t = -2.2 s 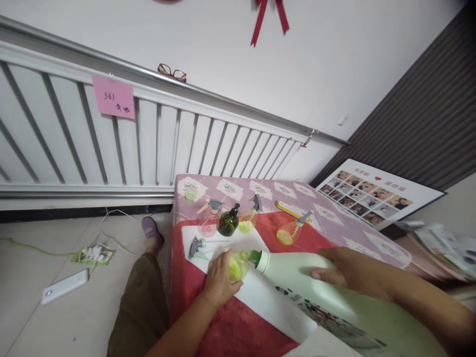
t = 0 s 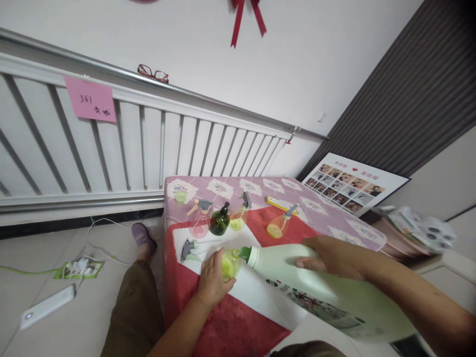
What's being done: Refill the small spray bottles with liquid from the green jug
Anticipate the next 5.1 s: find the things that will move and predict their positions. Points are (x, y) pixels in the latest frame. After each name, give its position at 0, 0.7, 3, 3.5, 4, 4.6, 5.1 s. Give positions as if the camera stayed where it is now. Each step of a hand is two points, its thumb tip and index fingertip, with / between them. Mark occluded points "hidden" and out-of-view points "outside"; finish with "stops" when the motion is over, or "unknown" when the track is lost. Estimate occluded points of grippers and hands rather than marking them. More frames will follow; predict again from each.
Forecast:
large pale green jug: (320, 288) (311, 283) (285, 247) stops
grey and green trigger spray head: (187, 250) (187, 250) (189, 246) (175, 251) (242, 288) (291, 231) (250, 238)
left hand: (230, 280)/(223, 249) (230, 279)/(222, 250) (188, 250)/(189, 241) (178, 252)/(173, 239) (232, 295)/(244, 281) (223, 282)/(217, 252) (227, 282)/(220, 253)
right hand: (295, 259)/(306, 263) (306, 251)/(310, 257) unknown

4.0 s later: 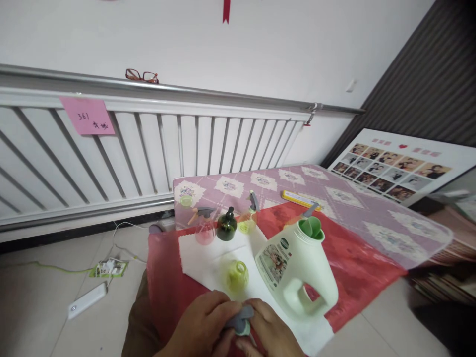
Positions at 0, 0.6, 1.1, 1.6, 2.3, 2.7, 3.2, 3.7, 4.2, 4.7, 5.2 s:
grey and green trigger spray head: (240, 319) (301, 250) (254, 252) (248, 261) (245, 262) (243, 262) (244, 263) (243, 264) (244, 263) (243, 260) (244, 258)
left hand: (229, 326)/(243, 309) (228, 298)/(221, 264) (234, 295)/(225, 263) stops

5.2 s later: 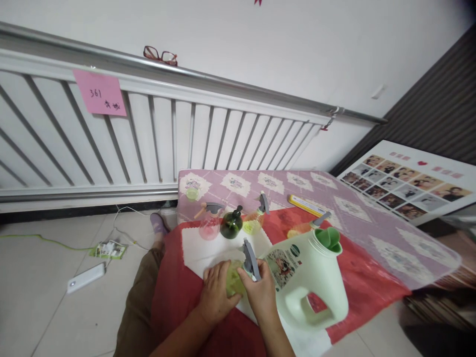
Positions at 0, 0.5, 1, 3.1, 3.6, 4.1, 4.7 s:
grey and green trigger spray head: (251, 260) (250, 260) (250, 265) stops
right hand: (241, 267)/(250, 266) (246, 270)/(247, 264) (246, 274)/(243, 263) (242, 278)/(246, 269) unknown

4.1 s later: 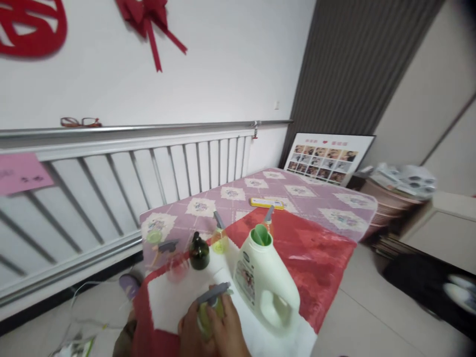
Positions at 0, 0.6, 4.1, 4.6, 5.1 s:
yellow-green translucent spray bottle: hidden (205, 318) (281, 247) (281, 247) hidden
grey and green trigger spray head: (213, 294) (212, 292) (291, 234) stops
yellow-green translucent spray bottle: (219, 242) (219, 242) (219, 242) (219, 243) (222, 232)

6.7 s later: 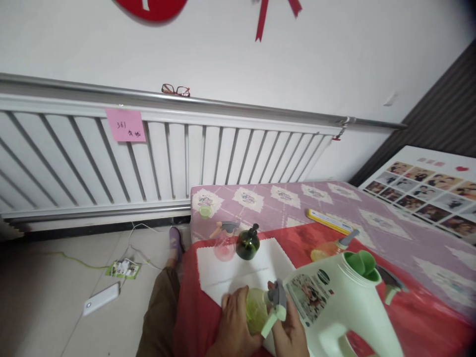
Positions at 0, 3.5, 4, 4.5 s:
large pale green jug: (342, 309) hidden outside outside
grey and green trigger spray head: (277, 302) (205, 272) stops

